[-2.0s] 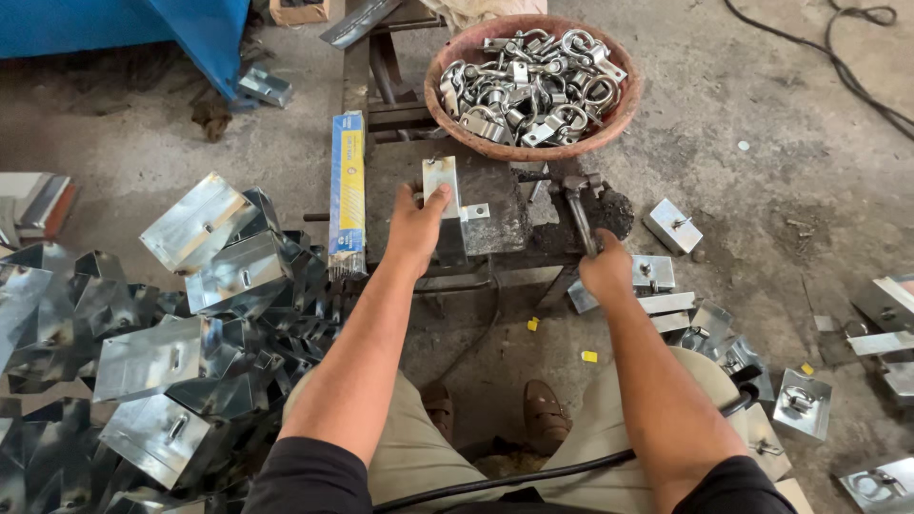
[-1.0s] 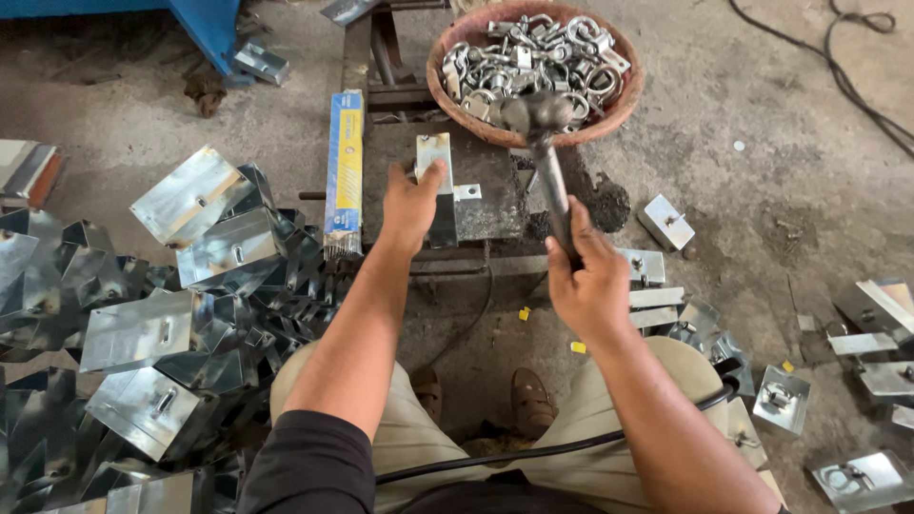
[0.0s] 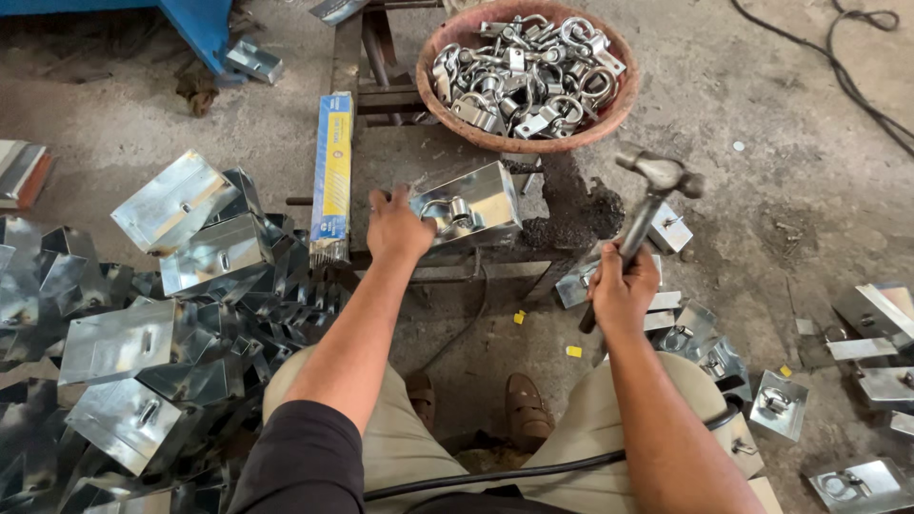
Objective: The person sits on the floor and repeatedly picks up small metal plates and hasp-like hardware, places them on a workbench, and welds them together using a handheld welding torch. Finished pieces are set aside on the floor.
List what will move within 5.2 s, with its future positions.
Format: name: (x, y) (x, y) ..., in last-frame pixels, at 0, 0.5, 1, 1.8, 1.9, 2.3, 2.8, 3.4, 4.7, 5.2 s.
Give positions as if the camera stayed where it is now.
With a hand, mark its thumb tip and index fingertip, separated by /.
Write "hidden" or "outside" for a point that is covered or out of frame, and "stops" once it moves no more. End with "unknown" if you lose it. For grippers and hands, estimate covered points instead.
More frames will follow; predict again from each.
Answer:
ball-peen hammer: (638, 226) (644, 226) (623, 242) (510, 266) (492, 270) (503, 274) (567, 237) (569, 222) stops
sheet-metal box with ring hasp: (466, 208) (482, 239) (473, 236) (468, 242) (465, 243) (461, 245) (470, 239) (449, 208) stops
left hand: (428, 225)/(403, 188) (441, 242)/(427, 221) (433, 247)/(423, 227) (432, 246)/(421, 227) (429, 246)/(422, 228) (426, 247)/(421, 226) (426, 238)/(421, 220) (406, 262)/(401, 245) (397, 266)/(389, 240) (401, 262)/(395, 236)
right hand: (608, 245)/(607, 250) (614, 247)/(622, 240) (604, 261)/(617, 249) (526, 294)/(530, 287) (523, 298)/(528, 291) (525, 300)/(530, 293) (592, 268)/(596, 243) (637, 279)/(656, 260) (535, 276)/(561, 244) (529, 278)/(551, 250)

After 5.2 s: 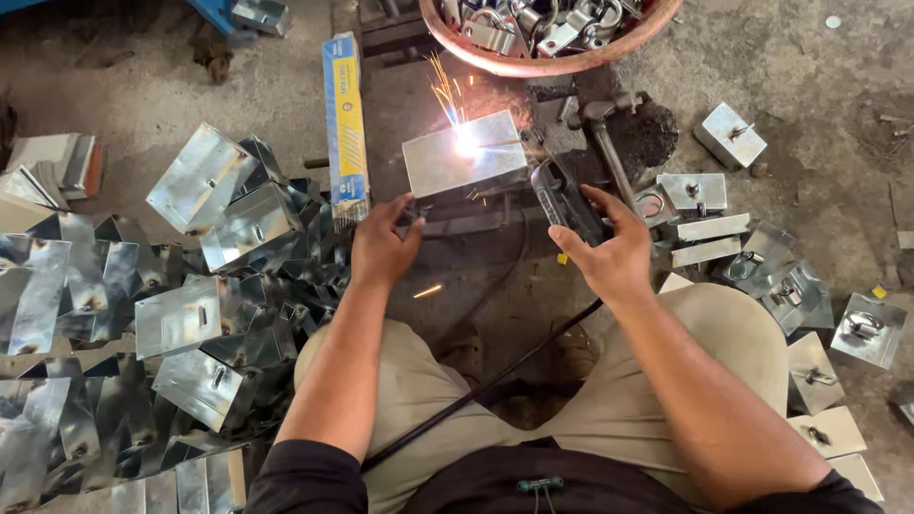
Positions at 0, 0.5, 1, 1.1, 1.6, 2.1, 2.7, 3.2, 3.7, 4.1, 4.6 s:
black welding electrode holder with cable: (566, 197) (568, 197) (561, 199) (563, 199) (560, 200) (619, 165) (474, 241) (479, 223) stops
left hand: (420, 222)/(410, 195) (421, 220)/(411, 193) (420, 222)/(411, 199) (421, 223)/(410, 200) (419, 220)/(410, 199) (512, 303)/(508, 275) (535, 303)/(529, 279) (542, 301)/(533, 282) (542, 296)/(541, 268) (543, 296)/(546, 263) (545, 294)/(549, 258)
right hand: (555, 231)/(582, 194) (558, 229)/(588, 190) (553, 230)/(582, 189) (553, 230)/(582, 187) (551, 230)/(578, 192) (632, 189)/(607, 174) (502, 270)/(483, 248) (502, 254)/(483, 231) (505, 254)/(485, 227) (504, 252)/(488, 224) (508, 248)/(492, 219)

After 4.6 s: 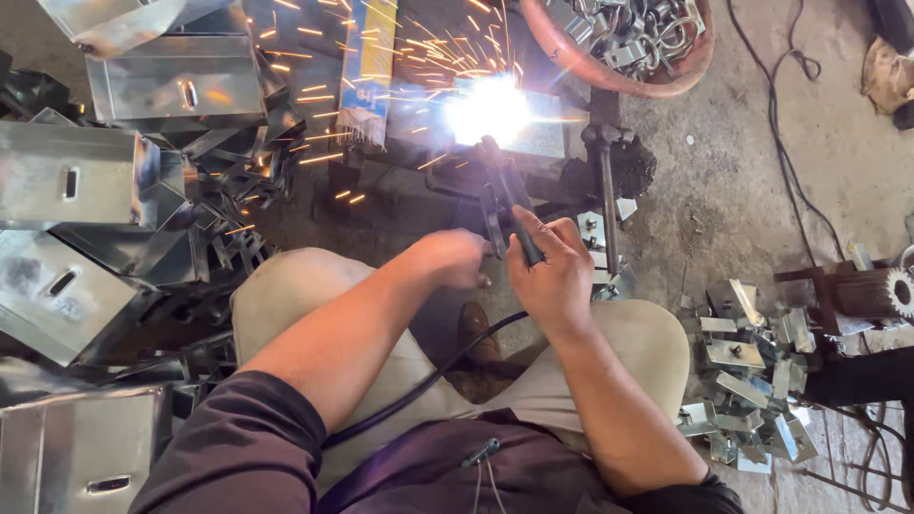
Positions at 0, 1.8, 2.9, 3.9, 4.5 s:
sheet-metal box with ring hasp: (508, 121) (494, 178) hidden hidden hidden
slotted sheet-metal box: (66, 176) hidden hidden outside (519, 164)
left hand: (484, 289)/(492, 256) (463, 224)/(513, 171) (497, 216)/(493, 169) (69, 132)/(44, 120) (455, 200)/(460, 196)
right hand: (514, 239)/(520, 207) (588, 424)/(575, 416) (701, 429)/(697, 426) (604, 198)/(605, 196) (573, 202)/(573, 196)

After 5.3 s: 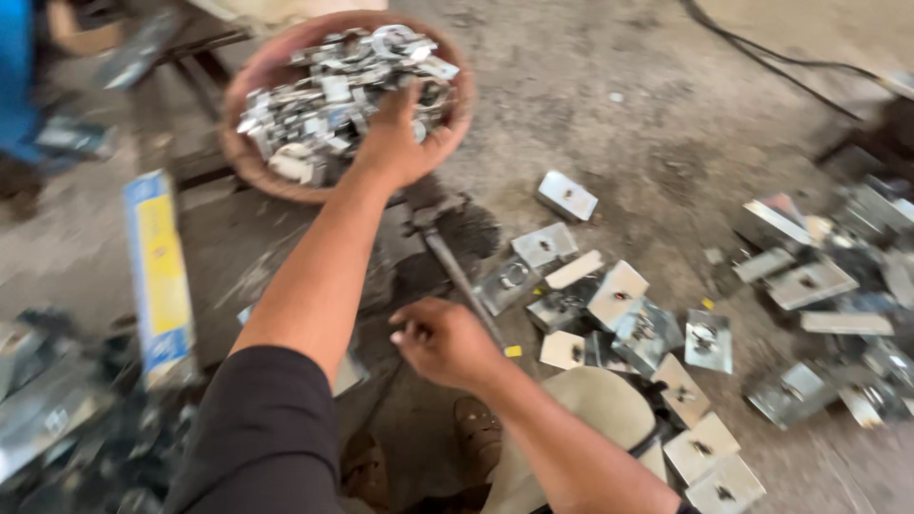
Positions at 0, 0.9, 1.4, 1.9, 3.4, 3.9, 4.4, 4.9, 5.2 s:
ball-peen hammer: (447, 264) (445, 257) (443, 253) (387, 265) (392, 295) (445, 254) (421, 289) stops
black welding electrode holder with cable: hidden hidden hidden hidden hidden hidden hidden (662, 376) (639, 228)
slotted sheet-metal box: (343, 368) (343, 368) (343, 368) (298, 358) (316, 345) (260, 296) stops
steel ring hasp: hidden (318, 311) (293, 317) (299, 316) (312, 320) (260, 287) stops
left hand: (445, 131)/(411, 79) (294, 273)/(302, 277) (274, 290)/(275, 288) (282, 285)/(279, 284) (294, 311)/(281, 292) (314, 366)/(298, 337) (290, 270)/(282, 267) (265, 273)/(258, 262) (273, 274)/(270, 269)
right hand: (403, 334)/(398, 321) (349, 331)/(378, 267) (474, 288)/(481, 250) (426, 304)/(437, 284) (455, 312)/(467, 286) (481, 283)/(486, 255) (585, 309)/(601, 274) (666, 369)/(658, 374) (675, 247)/(638, 232)

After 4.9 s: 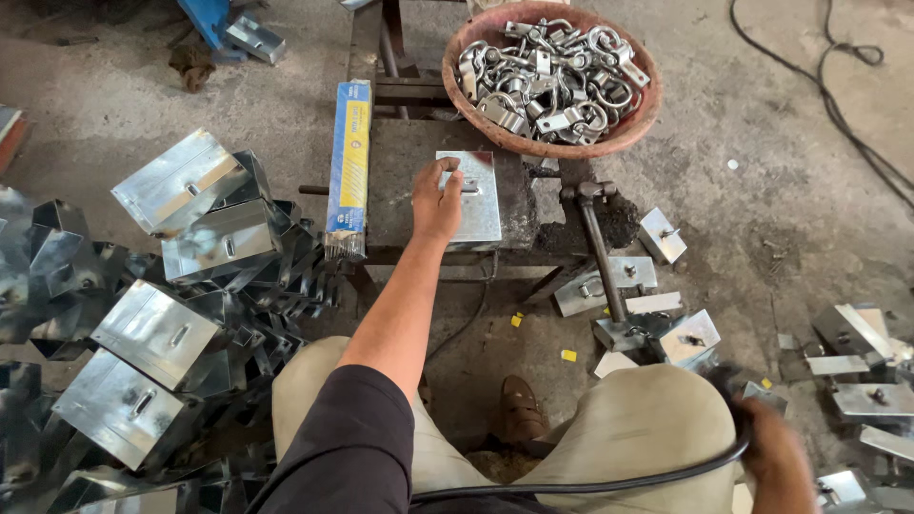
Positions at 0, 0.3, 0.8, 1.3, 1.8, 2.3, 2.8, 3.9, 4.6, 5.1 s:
black welding electrode holder with cable: (728, 393) (800, 249) (568, 228) (539, 243) (533, 242) (531, 242) (530, 241) (526, 247) (570, 217) (572, 224)
left hand: (459, 174)/(456, 163) (459, 179)/(458, 174) (453, 180)/(452, 174) (454, 175)/(452, 170) (452, 174)/(451, 168) (453, 174)/(452, 168) (453, 172)/(454, 167) (439, 172)/(445, 168) (448, 172)/(448, 166) (443, 209)/(407, 192)
right hand: (736, 388)/(724, 391) (828, 273)/(797, 253) (565, 249)/(567, 237) (522, 268)/(543, 244) (513, 270)/(542, 240) (509, 271)/(541, 240) (507, 271)/(542, 239) (505, 272)/(540, 235) (572, 243)/(567, 232) (594, 235)/(567, 243)

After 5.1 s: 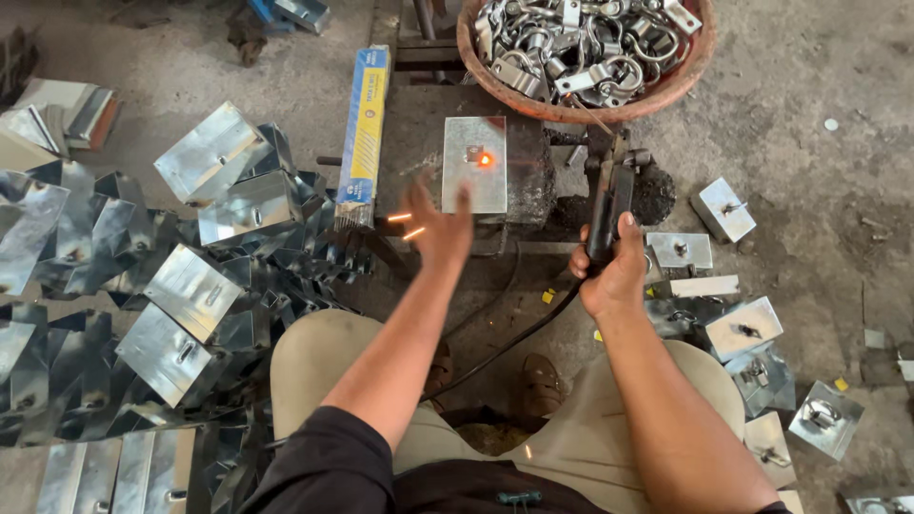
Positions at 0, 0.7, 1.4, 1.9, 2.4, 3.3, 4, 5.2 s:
black welding electrode holder with cable: (608, 203) (621, 226) (581, 227) (547, 243) (544, 238) (545, 239) (592, 211) (494, 263)
slotted sheet-metal box: (474, 164) (489, 183) (469, 195) (480, 189) (480, 184) (481, 182) (476, 184) (477, 202)
steel ring hasp: (477, 156) (491, 163) (470, 196) hidden hidden hidden (479, 182) hidden
left hand: (466, 186)/(431, 169) (431, 222)/(490, 215) (419, 235)/(412, 162) (422, 231)/(422, 158) (426, 229)/(422, 156) (427, 229)/(424, 154) (438, 236)/(423, 153) (540, 369)/(531, 340)
right hand: (632, 216)/(603, 223) (628, 242)/(614, 217) (563, 244)/(598, 210) (525, 261)/(559, 221) (529, 256)/(553, 222) (529, 255)/(553, 221) (589, 227)/(589, 197) (505, 293)/(506, 260)

